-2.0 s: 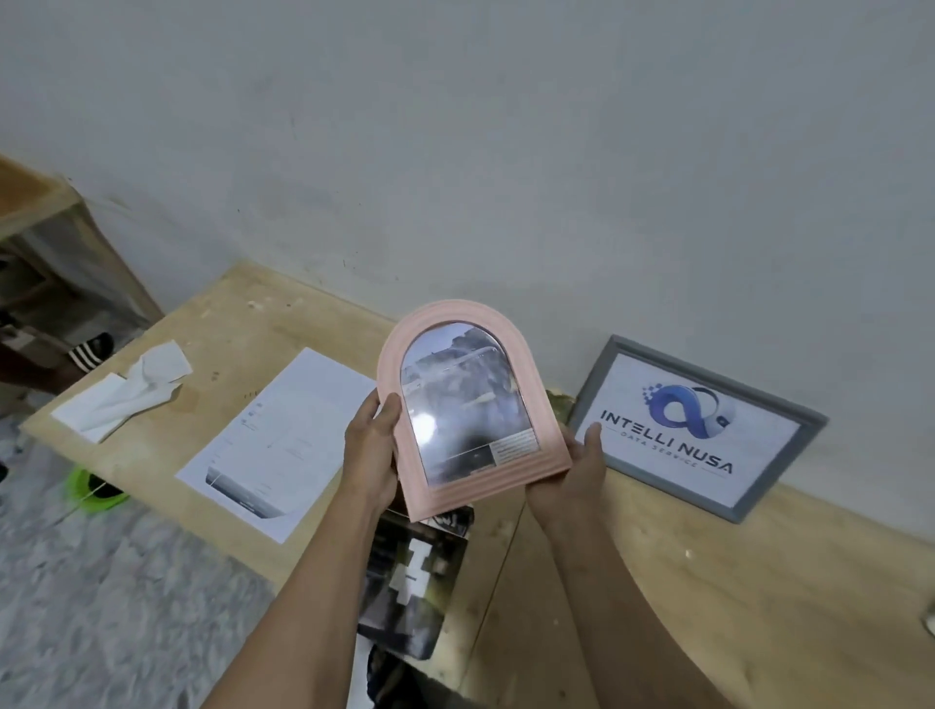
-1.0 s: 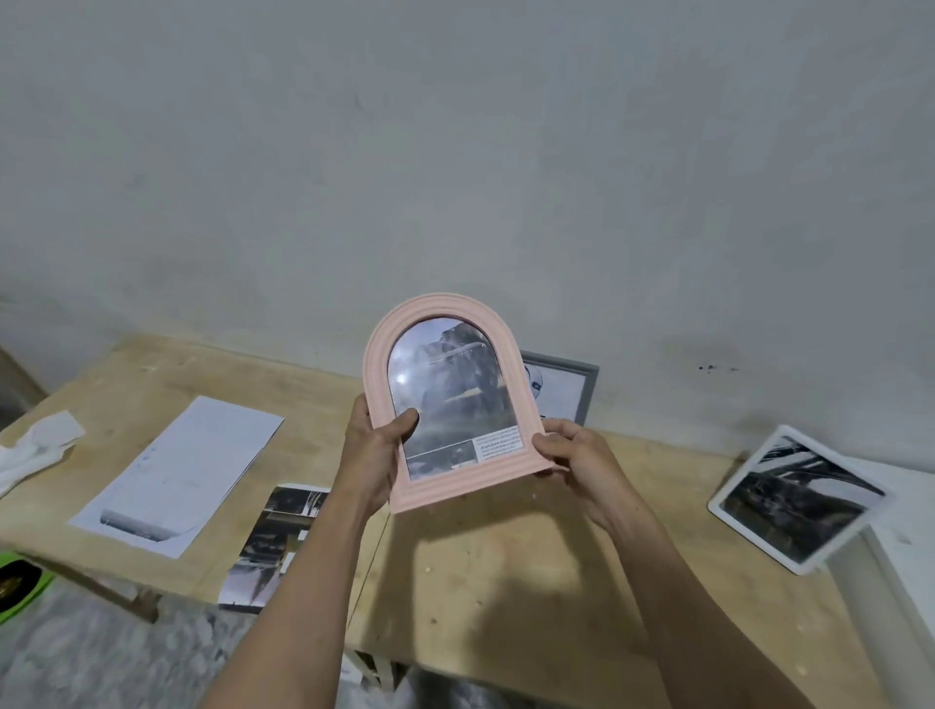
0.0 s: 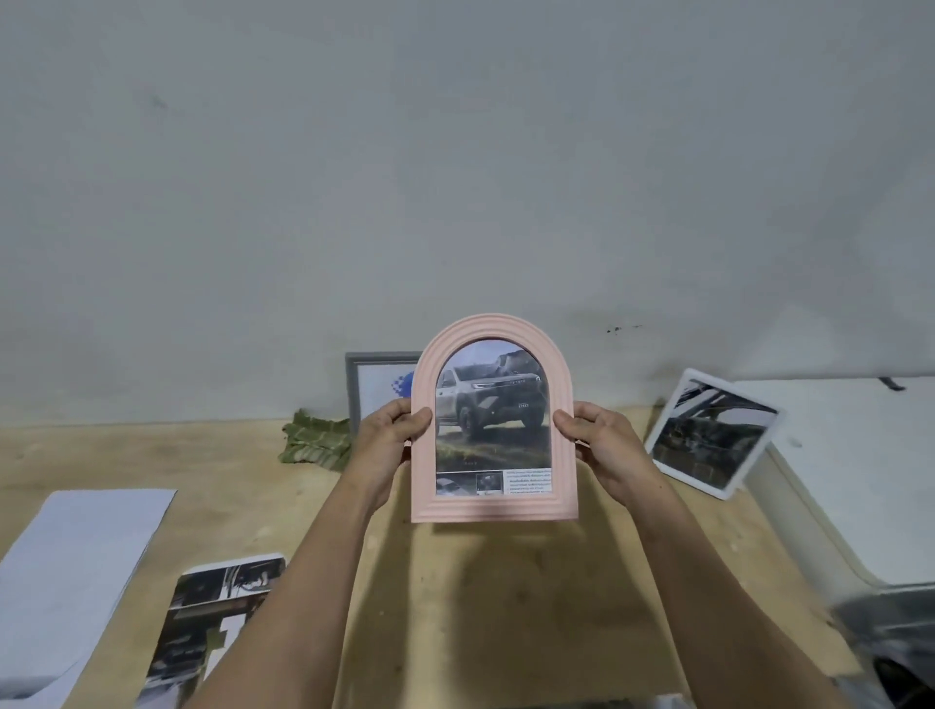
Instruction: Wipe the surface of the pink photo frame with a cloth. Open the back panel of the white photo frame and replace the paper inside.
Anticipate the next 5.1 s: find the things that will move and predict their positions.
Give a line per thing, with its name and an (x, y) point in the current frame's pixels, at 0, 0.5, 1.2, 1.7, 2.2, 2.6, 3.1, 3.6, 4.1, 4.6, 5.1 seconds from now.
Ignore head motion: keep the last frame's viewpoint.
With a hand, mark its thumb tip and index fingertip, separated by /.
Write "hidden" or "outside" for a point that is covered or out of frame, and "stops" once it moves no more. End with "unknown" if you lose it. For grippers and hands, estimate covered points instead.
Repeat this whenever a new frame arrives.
pink arched photo frame: (492, 418) (590, 397) (579, 400) (577, 401) (589, 389) stops
white photo frame: (713, 433) (713, 433) (713, 433) (713, 433) (713, 433) (706, 436) (699, 447) (708, 436) (552, 479) (465, 593) (456, 618)
brown back panel with stand: hidden hidden hidden hidden hidden hidden hidden hidden (558, 481) (460, 597) (450, 619)
left hand: (428, 415)/(433, 416) (549, 390)/(547, 388) (547, 394)/(544, 392) (547, 391)/(543, 389) (579, 395)/(565, 377) (646, 400)/(643, 393) (692, 389)/(690, 376) (689, 370)/(689, 390) (495, 481)/(501, 485) (383, 620)/(399, 608) (378, 627)/(382, 631)
right hand: (554, 417)/(547, 416) (641, 393)/(648, 398) (624, 393)/(624, 392) (621, 392)/(621, 396) (644, 418)/(664, 404) (733, 444)/(750, 432) (764, 438)/(771, 424) (770, 441)/(770, 427) (629, 526)/(626, 510) (543, 638)/(523, 631) (535, 670)/(512, 645)

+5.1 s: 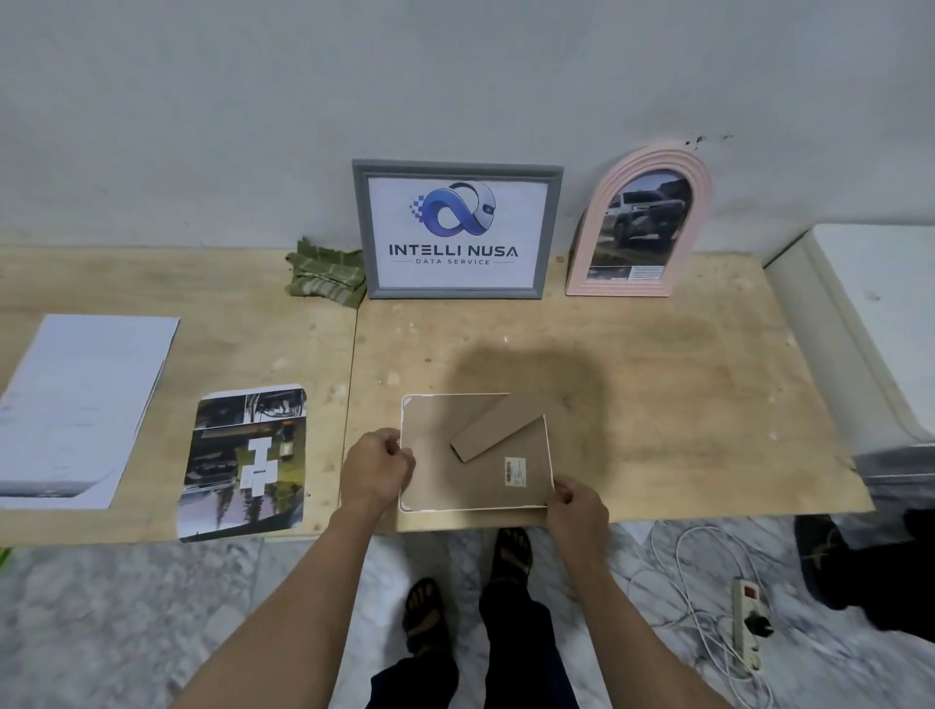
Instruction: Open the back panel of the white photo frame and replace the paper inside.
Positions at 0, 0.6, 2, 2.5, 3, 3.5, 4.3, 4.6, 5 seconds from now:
brown back panel with stand: (476, 452) (472, 449) (468, 454) (450, 461) (452, 461) (442, 459) (671, 439) (688, 439) (701, 440)
left hand: (403, 456)/(407, 459) (427, 407)/(415, 409) (400, 454)/(399, 427) (379, 460)/(380, 436) (380, 463)/(381, 441) (366, 467)/(368, 443) (579, 430)/(575, 421) (604, 428)/(598, 414) (553, 422)/(562, 415)
right hand: (560, 498)/(538, 477) (506, 498)/(545, 462) (504, 498)/(544, 451) (506, 501)/(536, 454) (521, 487)/(532, 460) (535, 480)/(536, 472) (756, 470)/(739, 450) (764, 466)/(748, 455) (709, 451)/(697, 441)

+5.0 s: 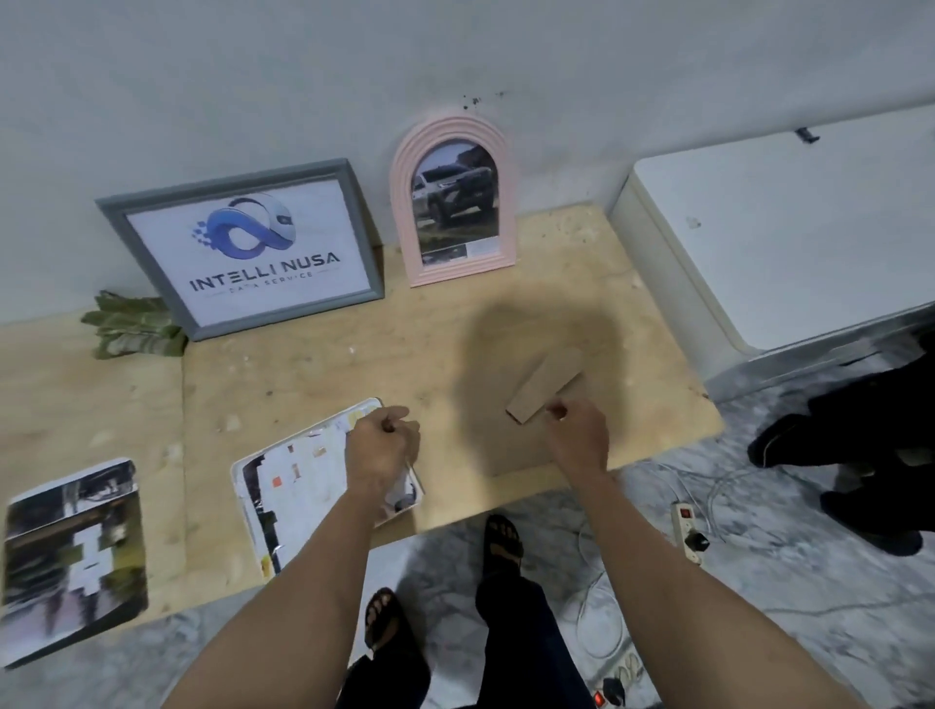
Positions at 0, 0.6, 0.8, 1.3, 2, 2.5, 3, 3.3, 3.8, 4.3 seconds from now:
car print with white patched back: (314, 484) (279, 512) (281, 513) (283, 515) (5, 512) outside outside outside outside outside
dark Tough & Agile car print: (76, 558) (76, 558) (76, 558) (76, 558) (76, 558) (76, 558) (76, 558) (76, 558) (74, 563) (38, 587)
left hand: (397, 428)/(408, 416) (276, 520)/(237, 480) (280, 520)/(237, 471) (242, 507)/(224, 513) (28, 590)/(42, 603) outside outside outside (31, 624)/(54, 658) (0, 684)/outside
right hand: (554, 416)/(545, 409) (405, 502)/(398, 501) (398, 500)/(396, 500) (380, 479)/(390, 464) (98, 433)/(85, 437) outside outside outside (66, 502)/(71, 468) (70, 491)/(64, 497)

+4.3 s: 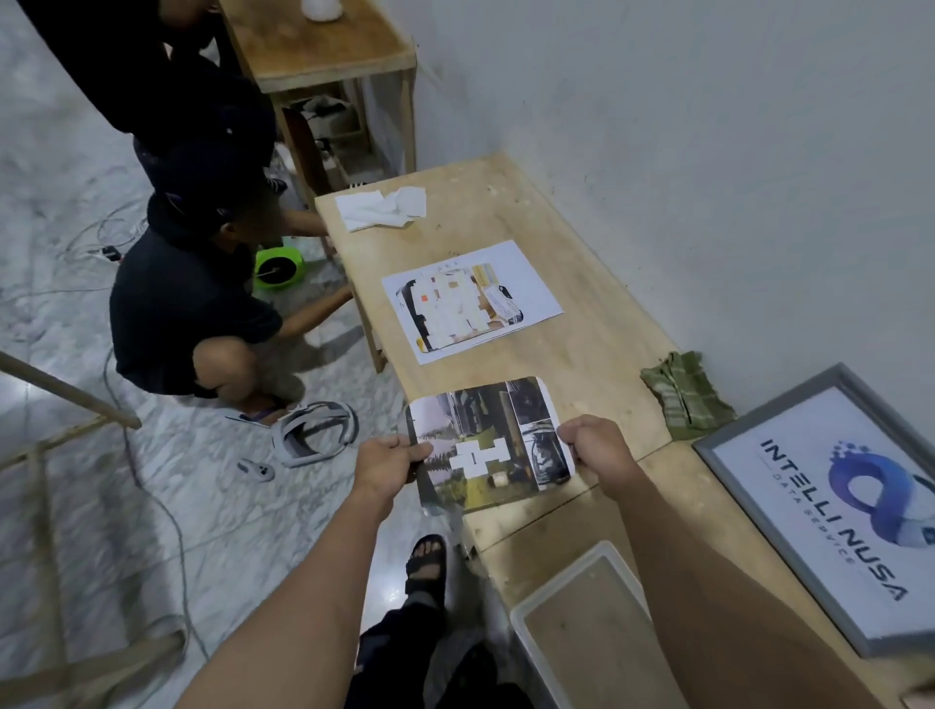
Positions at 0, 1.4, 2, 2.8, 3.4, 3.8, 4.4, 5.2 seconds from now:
white photo frame: (599, 643) (599, 643) (599, 643) (599, 643) (599, 643) (599, 643) (604, 662) (624, 650)
brown back panel with stand: outside outside outside outside outside (626, 686) (613, 675) (637, 666)
dark Tough & Agile car print: (489, 444) (620, 682) (624, 681) (610, 704) (610, 704) hidden hidden hidden
left hand: (430, 454)/(409, 458) (571, 585)/(584, 575) (588, 588)/(601, 582) outside (616, 637)/(633, 649) (551, 586)/(568, 593) (544, 582)/(562, 575) (567, 571)/(560, 587)
right hand: (563, 437)/(560, 439) outside outside outside outside outside outside outside

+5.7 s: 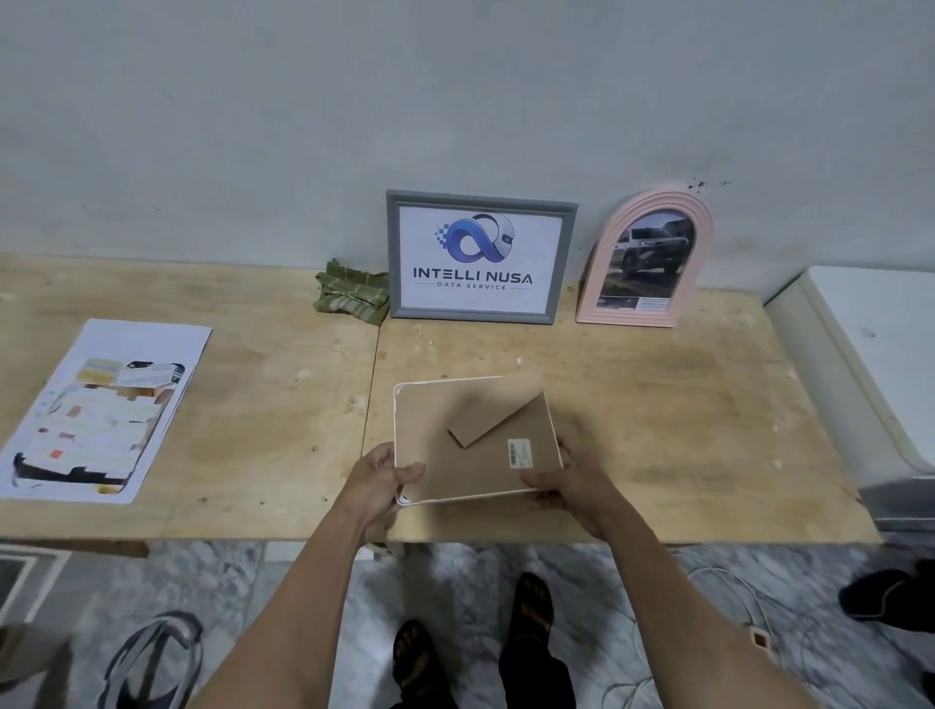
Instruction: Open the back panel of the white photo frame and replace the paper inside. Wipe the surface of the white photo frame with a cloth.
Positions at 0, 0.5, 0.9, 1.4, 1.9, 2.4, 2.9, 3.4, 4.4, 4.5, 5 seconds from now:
white photo frame: (476, 440) (474, 457) (463, 479) (447, 475) (440, 431) (362, 361) (293, 313) (236, 309) (133, 289) (114, 307) (90, 296)
brown back panel with stand: (476, 440) (473, 458) (461, 480) (444, 476) (434, 434) hidden hidden hidden hidden hidden hidden
dark Tough & Agile car print: hidden hidden hidden hidden hidden hidden (291, 313) (236, 308) (129, 288) (110, 306) (79, 297)
green checked cloth: (352, 292) (352, 292) (352, 292) (352, 292) (352, 292) (352, 292) (343, 288) (334, 284) (247, 316) (258, 348) (150, 298)
left hand: (424, 475)/(423, 457) (416, 425)/(423, 433) (403, 424)/(410, 431) (389, 418)/(395, 417) (377, 373)/(377, 368) (356, 321)/(365, 352) (241, 336)/(244, 315) (191, 324)/(194, 316) (56, 302)/(43, 277) (31, 322)/(14, 298) outside
right hand: (519, 480)/(532, 442) (545, 433)/(536, 437) (536, 431)/(522, 427) (516, 415)/(500, 415) (499, 377)/(493, 378) (375, 383)/(370, 374) (362, 327)/(361, 331) (323, 289)/(336, 267) (270, 312)/(213, 307) (282, 335)/(230, 350) (167, 292)/(118, 299)

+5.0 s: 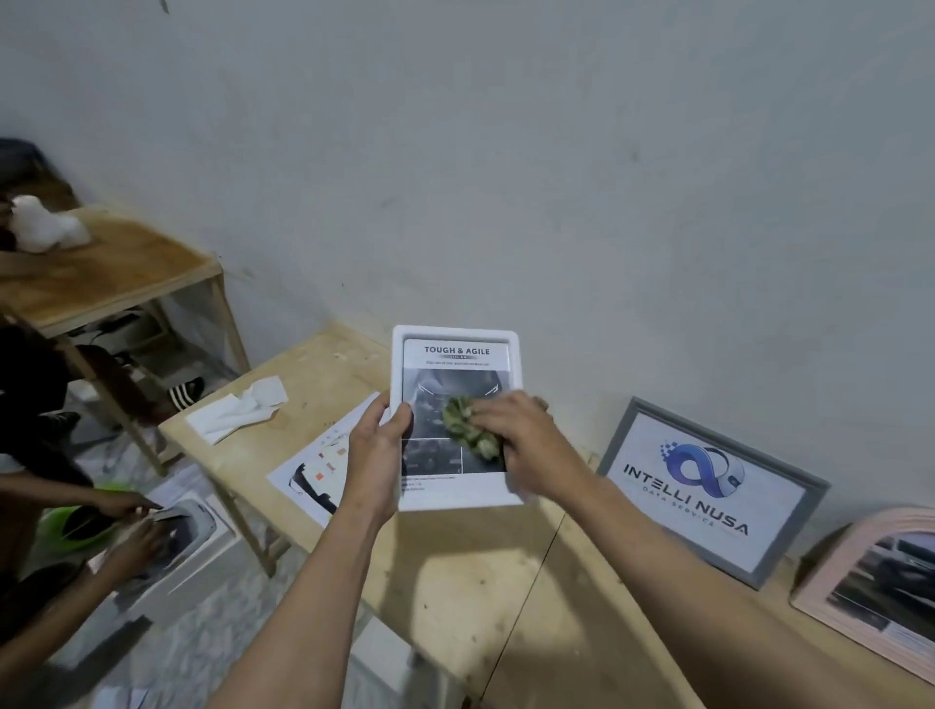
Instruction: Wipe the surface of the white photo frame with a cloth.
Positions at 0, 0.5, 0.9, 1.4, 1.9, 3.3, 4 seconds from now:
white photo frame: (457, 418) (505, 419) (488, 429) (477, 419) (481, 384) (521, 378) (500, 395)
dark Tough & Agile car print: (454, 418) (502, 419) (485, 429) (477, 416) (481, 376) (535, 363) (500, 395)
green checked cloth: (472, 425) (506, 366) (499, 424) (452, 482) (437, 393) (453, 326) (538, 441)
left hand: (408, 404)/(419, 387) (456, 404)/(455, 386) (436, 415)/(450, 397) (426, 411)/(436, 395) (423, 382)/(435, 362) (459, 363)/(469, 344) (455, 375)/(465, 360)
right hand: (503, 438)/(470, 427) (543, 394)/(506, 362) (544, 440)/(503, 404) (485, 495)/(446, 487) (467, 425)/(430, 396) (475, 358)/(452, 327) (554, 446)/(549, 448)

